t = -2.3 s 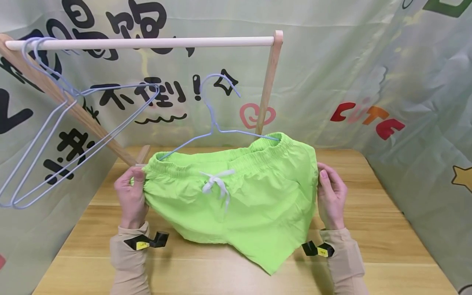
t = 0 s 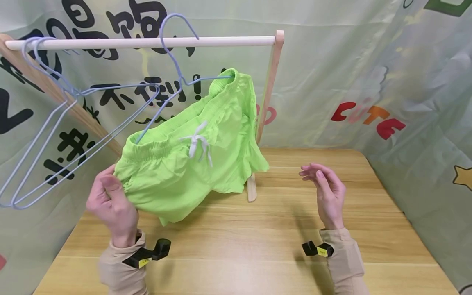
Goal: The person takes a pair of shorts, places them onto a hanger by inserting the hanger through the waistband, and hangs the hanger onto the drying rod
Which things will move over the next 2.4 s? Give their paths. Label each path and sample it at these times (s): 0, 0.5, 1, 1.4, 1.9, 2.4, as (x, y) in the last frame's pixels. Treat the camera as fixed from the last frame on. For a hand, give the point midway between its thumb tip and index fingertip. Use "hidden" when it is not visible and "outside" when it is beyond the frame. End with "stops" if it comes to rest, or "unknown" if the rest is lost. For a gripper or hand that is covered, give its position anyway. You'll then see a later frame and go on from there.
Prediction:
neon green shorts: (195, 156) (201, 149) (212, 149) (221, 152) (224, 156) (225, 157)
light blue wire hanger: (182, 84) (196, 79) (216, 79) (230, 82) (238, 85) (240, 89)
left hand: (115, 168) (135, 164) (157, 155) (171, 157) (180, 160) (184, 162)

